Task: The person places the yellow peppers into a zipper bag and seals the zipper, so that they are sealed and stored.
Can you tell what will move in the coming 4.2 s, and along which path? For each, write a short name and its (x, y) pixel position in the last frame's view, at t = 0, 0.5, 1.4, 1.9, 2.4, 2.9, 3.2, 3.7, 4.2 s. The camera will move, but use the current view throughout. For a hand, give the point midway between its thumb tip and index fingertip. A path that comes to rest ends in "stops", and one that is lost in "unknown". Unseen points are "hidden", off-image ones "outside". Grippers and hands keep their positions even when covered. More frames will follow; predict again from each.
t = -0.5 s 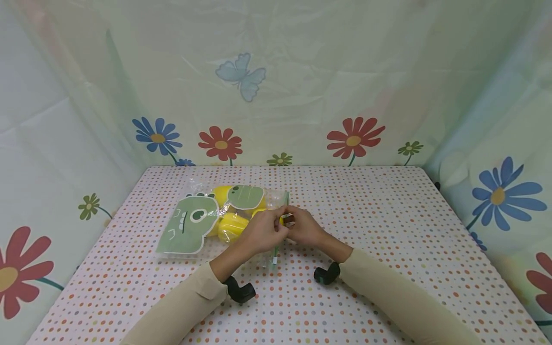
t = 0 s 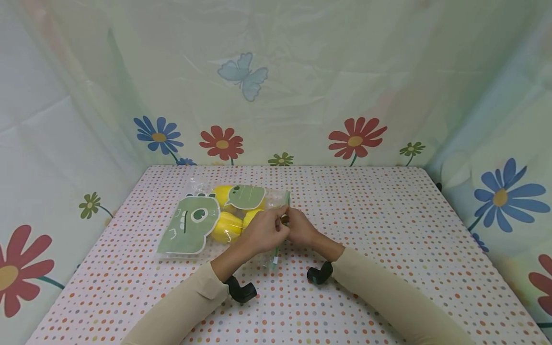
left hand: (298, 216) (298, 216) (296, 213) (295, 213) (288, 236) (286, 250) stops
right hand: (286, 219) (286, 219) (296, 253) (286, 262) (288, 252) (289, 248) (289, 247) (289, 247) (292, 242)

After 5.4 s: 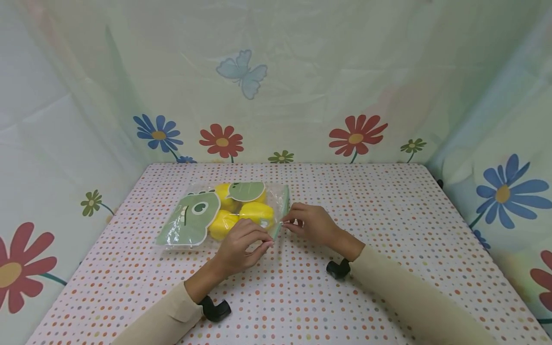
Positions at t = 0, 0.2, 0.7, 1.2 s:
right hand: (296, 226) (297, 221) (296, 210) (298, 200)

